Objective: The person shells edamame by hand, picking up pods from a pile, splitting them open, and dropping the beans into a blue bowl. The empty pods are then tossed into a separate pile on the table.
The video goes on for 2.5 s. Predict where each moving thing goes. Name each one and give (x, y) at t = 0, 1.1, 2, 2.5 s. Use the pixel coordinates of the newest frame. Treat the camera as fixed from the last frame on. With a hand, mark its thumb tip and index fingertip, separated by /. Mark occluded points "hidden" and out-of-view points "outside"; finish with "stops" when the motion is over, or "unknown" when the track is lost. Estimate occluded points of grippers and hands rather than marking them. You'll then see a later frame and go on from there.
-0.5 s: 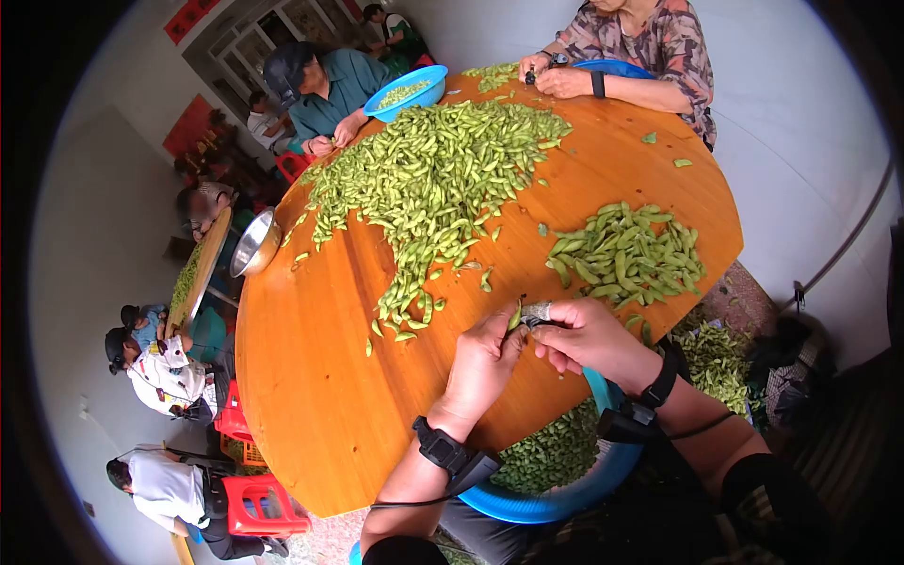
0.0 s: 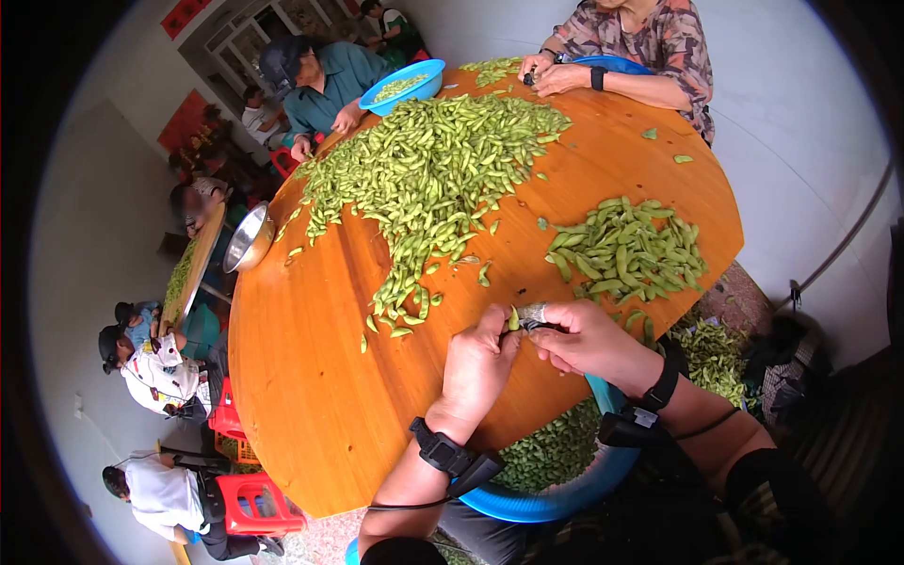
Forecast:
green edamame pod: (513, 319) (514, 325) (539, 303) (566, 239)
small knife with teal handle: (581, 362) (584, 372) (596, 352) (640, 302)
left hand: (516, 334)/(508, 321) (502, 323)/(514, 317) (486, 328)/(498, 318) (559, 270)/(544, 259)
right hand: (534, 339)/(525, 341) (539, 339)/(529, 338) (561, 317)/(546, 306) (619, 249)/(611, 251)

